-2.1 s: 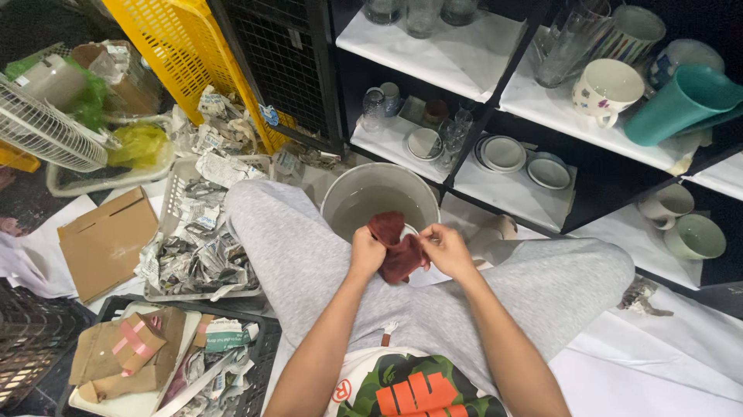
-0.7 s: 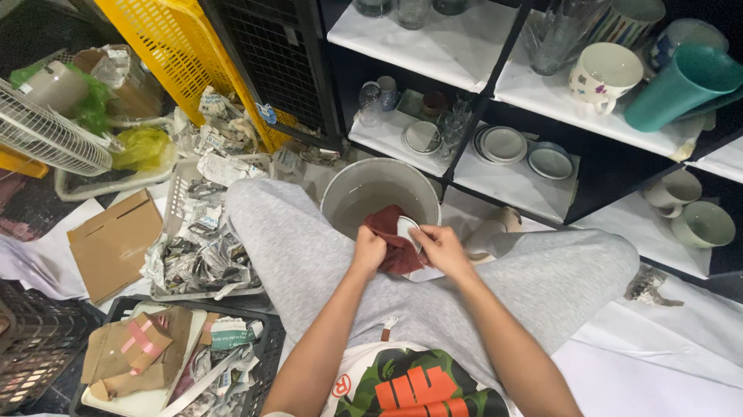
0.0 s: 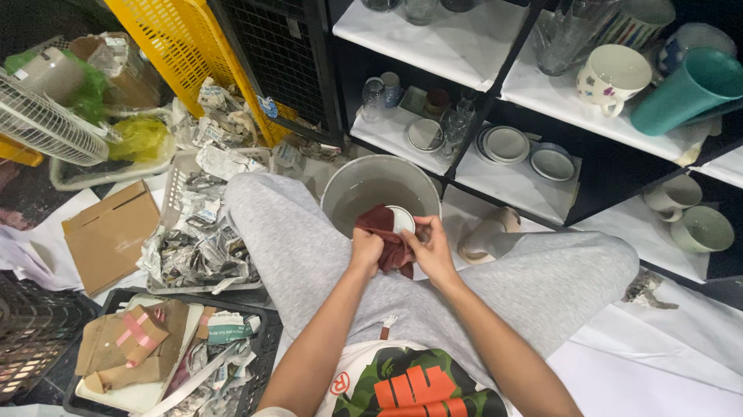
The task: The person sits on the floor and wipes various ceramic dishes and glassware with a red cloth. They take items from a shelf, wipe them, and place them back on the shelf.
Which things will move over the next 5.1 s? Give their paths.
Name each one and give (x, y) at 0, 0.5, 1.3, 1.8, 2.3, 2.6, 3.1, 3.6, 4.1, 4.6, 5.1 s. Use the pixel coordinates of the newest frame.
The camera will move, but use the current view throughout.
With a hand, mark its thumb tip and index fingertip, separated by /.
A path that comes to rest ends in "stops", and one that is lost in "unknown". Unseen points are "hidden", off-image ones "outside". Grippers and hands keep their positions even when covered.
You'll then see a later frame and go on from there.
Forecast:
red cloth: (385, 237) (386, 234) (395, 228) (396, 228) (394, 229) (395, 229) (391, 228) (391, 221) (383, 222) (387, 226) (388, 228)
small white ceramic dish: (399, 221) (398, 213) (529, 157) (562, 158) (558, 160) (557, 157) stops
left hand: (386, 226)/(388, 212) (378, 216)/(395, 212) (380, 210)/(397, 202) (381, 212)/(399, 204) (379, 215)/(393, 211) (379, 215)/(393, 211) (375, 214)/(391, 210) (370, 205)/(395, 197) (363, 212)/(383, 205) (368, 220)/(385, 213) (370, 221)/(387, 214)
right hand: (405, 231)/(415, 220) (414, 222)/(416, 211) (541, 168)/(537, 169) (569, 168)/(562, 165) (565, 170)/(560, 171) (566, 172)/(561, 168) (560, 172)/(556, 163) (479, 168)/(483, 182) (415, 168)/(427, 151) (416, 174)/(429, 154) (416, 172)/(424, 145)

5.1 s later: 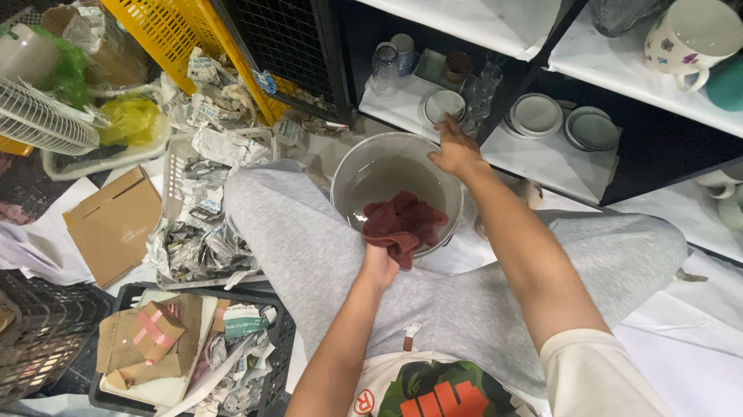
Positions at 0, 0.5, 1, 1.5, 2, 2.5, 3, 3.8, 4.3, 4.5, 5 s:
red cloth: (403, 226) (404, 224) (405, 224) (403, 224) (383, 236) (378, 249) (381, 248) (387, 254) stops
white ceramic lid with dark markings: (445, 107) (444, 107) (445, 106) (437, 103) (436, 180) (404, 226) (407, 230) (415, 234) (420, 235) (418, 238) (422, 241)
left hand: (383, 220)/(401, 210) (386, 220)/(402, 211) (388, 220)/(403, 213) (376, 213)/(399, 200) (398, 226)/(398, 204) (392, 221)/(396, 199) (393, 219)/(400, 201) (396, 226)/(406, 212) stops
right hand: (430, 157)/(438, 125) (428, 158)/(440, 127) (434, 149)/(444, 119) (428, 153)/(437, 117) (443, 243)/(452, 212) (429, 264)/(422, 245) (428, 247)/(420, 233) (450, 228)/(441, 220) (441, 233)/(437, 226) (437, 237)/(434, 233) (440, 239)/(438, 232)

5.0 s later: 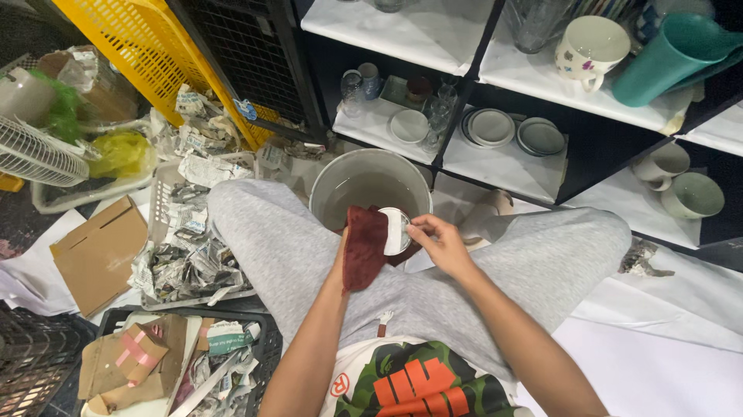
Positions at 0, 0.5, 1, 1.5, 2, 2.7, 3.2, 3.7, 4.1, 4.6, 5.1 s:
red cloth: (365, 246) (378, 246) (376, 250) (376, 251) (387, 248) (377, 250) (374, 243) (376, 243) (376, 242) (375, 242) (372, 248)
white ceramic lid with dark markings: (392, 231) (407, 237) (409, 229) (405, 232) (411, 234) (398, 237) (389, 225) (398, 241) (396, 245) (390, 246) (396, 237)
left hand: (366, 218)/(379, 215) (375, 218)/(389, 221) (377, 220)/(391, 225) (382, 221)/(397, 228) (380, 223)/(394, 228) (375, 217)/(391, 218) (379, 225)/(377, 211) (372, 220)/(384, 216) (374, 216)/(396, 219) (375, 218)/(394, 229) (389, 230)/(402, 215)
right hand: (410, 230)/(409, 225) (419, 225)/(420, 218) (423, 215)/(424, 210) (419, 218)/(418, 217) (419, 220)/(418, 219) (408, 231)/(407, 231) (408, 235)/(401, 226) (400, 243)/(400, 216) (380, 283)/(393, 211) (380, 276)/(387, 220) (386, 266)/(392, 212)

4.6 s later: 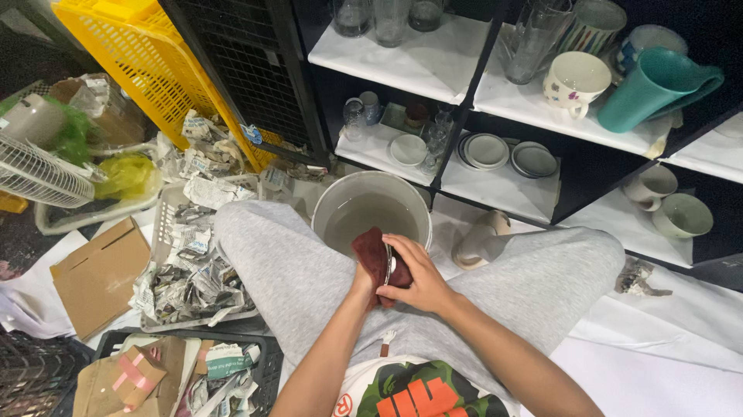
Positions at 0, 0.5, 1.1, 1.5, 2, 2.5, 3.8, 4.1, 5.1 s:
red cloth: (374, 259) (371, 265) (373, 259) (379, 258) (381, 260) (389, 263) stops
white ceramic lid with dark markings: (389, 263) (395, 254) (404, 255) (401, 257) (405, 250) (410, 249) (530, 156) (546, 156) (547, 149)
left hand: (374, 236)/(392, 247) (387, 247)/(400, 233) (382, 238)/(396, 231) (386, 236)/(403, 234) (385, 242)/(408, 244) (399, 251)/(401, 239) (373, 248)/(386, 250) stops
right hand: (379, 293)/(386, 238) (385, 282)/(390, 230) (387, 283)/(403, 222) (386, 285)/(401, 230) (393, 278)/(407, 218) (397, 274)/(405, 220) (533, 169)/(529, 171) (546, 167)/(544, 168) (541, 171)/(550, 165)

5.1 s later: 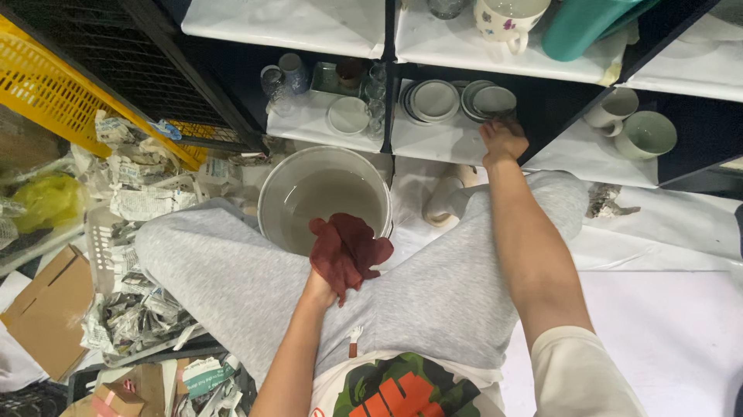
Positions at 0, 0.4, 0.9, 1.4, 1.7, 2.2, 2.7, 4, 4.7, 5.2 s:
red cloth: (346, 253) (337, 250) (339, 242) (336, 244) (326, 242) (316, 245) (328, 250) (332, 249) (336, 254) (343, 249)
blue and white patterned ceramic lid: (348, 116) (348, 116) (348, 116) (347, 128) (319, 150) (338, 236) (345, 244) (346, 235) (360, 253) (356, 231)
left hand: (330, 244)/(343, 243) (306, 234)/(334, 223) (308, 237)/(339, 229) (309, 240)/(334, 230) (295, 239)/(320, 220) (321, 233)/(324, 220) (336, 235)/(339, 226) (327, 235)/(329, 224) (339, 245)/(338, 226) (347, 254)/(349, 232)
right hand: (495, 123)/(503, 114) (484, 128)/(479, 125) (354, 172)/(355, 150) (348, 181)/(353, 142) (335, 207)/(336, 167) (371, 244)/(361, 242) (361, 241)/(359, 251) (365, 238)/(364, 229) (366, 236)/(367, 226) (368, 223)/(368, 215)

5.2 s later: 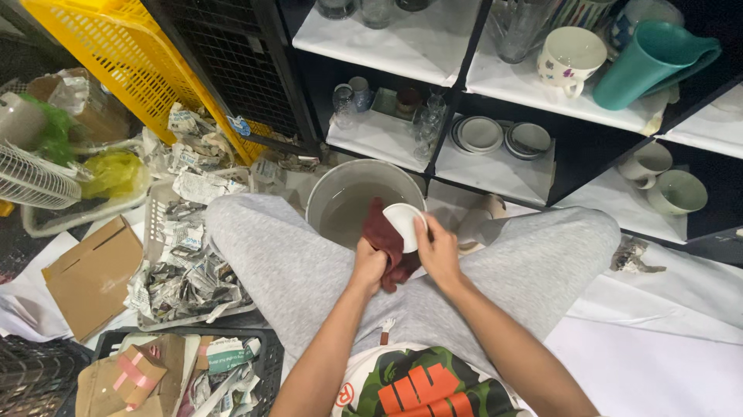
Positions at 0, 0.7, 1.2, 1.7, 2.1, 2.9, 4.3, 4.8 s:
red cloth: (385, 243) (391, 243) (382, 249) (379, 244) (368, 248) (373, 245) (377, 248) (384, 229)
blue and white patterned ceramic lid: (404, 226) (413, 229) (405, 246) (404, 236) (390, 242) (392, 238) (390, 240) (415, 214)
left hand: (389, 249)/(393, 229) (396, 249)/(402, 232) (389, 236)/(387, 221) (366, 224)/(389, 222) (369, 226)/(389, 226) (370, 224)/(379, 219) (374, 227)/(385, 232) (394, 247)/(397, 239)
right hand: (417, 220)/(417, 214) (423, 219)/(421, 214) (410, 233)/(405, 233) (407, 242)/(404, 222) (384, 280)/(380, 250) (428, 221)/(424, 228) (401, 263)/(391, 250) (419, 226)/(418, 224)

